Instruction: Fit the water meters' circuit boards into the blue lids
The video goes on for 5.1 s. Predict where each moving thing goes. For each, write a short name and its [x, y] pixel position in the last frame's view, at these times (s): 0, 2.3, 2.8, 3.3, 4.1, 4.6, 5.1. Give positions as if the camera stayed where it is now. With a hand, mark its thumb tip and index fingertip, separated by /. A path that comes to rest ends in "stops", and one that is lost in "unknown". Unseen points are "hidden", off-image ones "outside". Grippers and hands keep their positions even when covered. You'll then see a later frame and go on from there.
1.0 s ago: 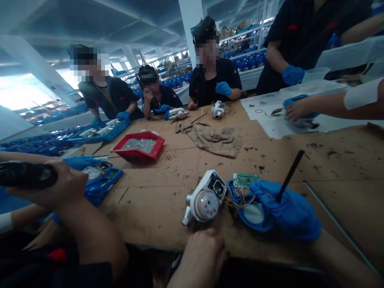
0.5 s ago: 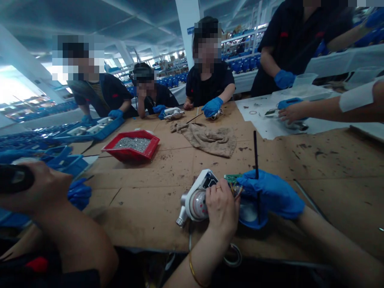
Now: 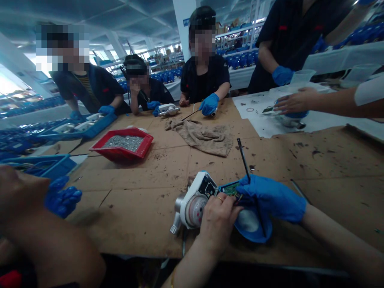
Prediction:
green circuit board: [230, 190] [233, 193] [231, 195] [235, 191] [239, 190] [240, 189] [235, 193]
blue meter lid: [249, 216] [252, 219] [250, 215] [248, 211] [248, 211] [246, 210] [245, 209]
thin black rod: [251, 186] [253, 193] [270, 186] [293, 177] [288, 152] [277, 160] [266, 167]
white plastic ring: hidden [202, 237] [202, 237] [202, 237] [202, 237] [202, 237] [210, 241]
left hand: [240, 206]/[237, 203] [244, 208]/[246, 207] [242, 206]/[244, 208] [239, 200]/[242, 204] [231, 193]/[235, 197] [233, 195]/[235, 200] [223, 198]/[224, 195]
right hand: [237, 197]/[231, 197] [244, 191]/[245, 201] unknown

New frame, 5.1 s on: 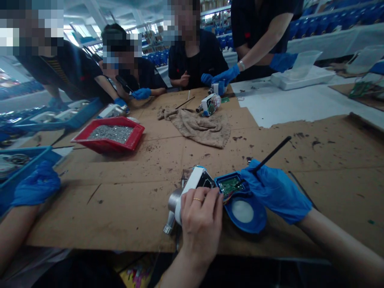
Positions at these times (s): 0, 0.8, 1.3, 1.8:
white and steel water meter: [187, 197] [190, 206] [193, 200] [197, 204]
thin black rod: [266, 160] [284, 175] [287, 177] [316, 216]
white plastic ring: [204, 236] [216, 241] [234, 206] [238, 212]
left hand: [218, 194]/[219, 190] [217, 258]/[222, 256] [202, 213]/[199, 204] [197, 197]/[190, 197]
right hand: [244, 169]/[242, 174] [252, 179]/[253, 183] [258, 180]/[258, 186] [281, 199]/[272, 190]

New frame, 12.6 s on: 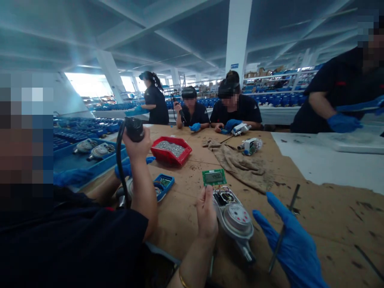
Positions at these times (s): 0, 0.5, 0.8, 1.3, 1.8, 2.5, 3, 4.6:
thin black rod: [284, 228] [268, 231] [256, 218] [275, 232] [293, 204] [289, 201] [288, 203] [287, 209]
white and steel water meter: [233, 218] [247, 214] [248, 206] stops
green circuit board: [214, 177] [233, 170] [232, 166] [247, 169] [269, 192] [272, 194] [267, 197] [265, 198]
left hand: [208, 185]/[215, 188] [137, 121]/[145, 128] [125, 127]/[135, 126] [139, 139]/[154, 146] [155, 144]/[162, 151] [147, 151]/[156, 155] [141, 144]/[151, 150] unknown
right hand: [257, 215]/[270, 195] [251, 213]/[251, 198] [237, 213]/[241, 193] [256, 210]/[256, 197] [276, 183]/[267, 176] [279, 191]/[265, 183] [281, 192]/[262, 185] [273, 194]/[260, 185]

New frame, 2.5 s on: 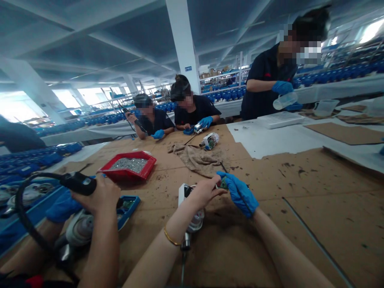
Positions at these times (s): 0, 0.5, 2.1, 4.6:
thin black rod: [235, 186] [235, 187] [235, 192] [256, 185]
green circuit board: [223, 184] [221, 187] [220, 189] [214, 188]
left hand: [76, 187]/[98, 186] [70, 180]/[92, 181] unknown
right hand: [225, 180]/[218, 175] [226, 181]/[217, 178] [222, 184]/[215, 179] [247, 181]/[241, 175]

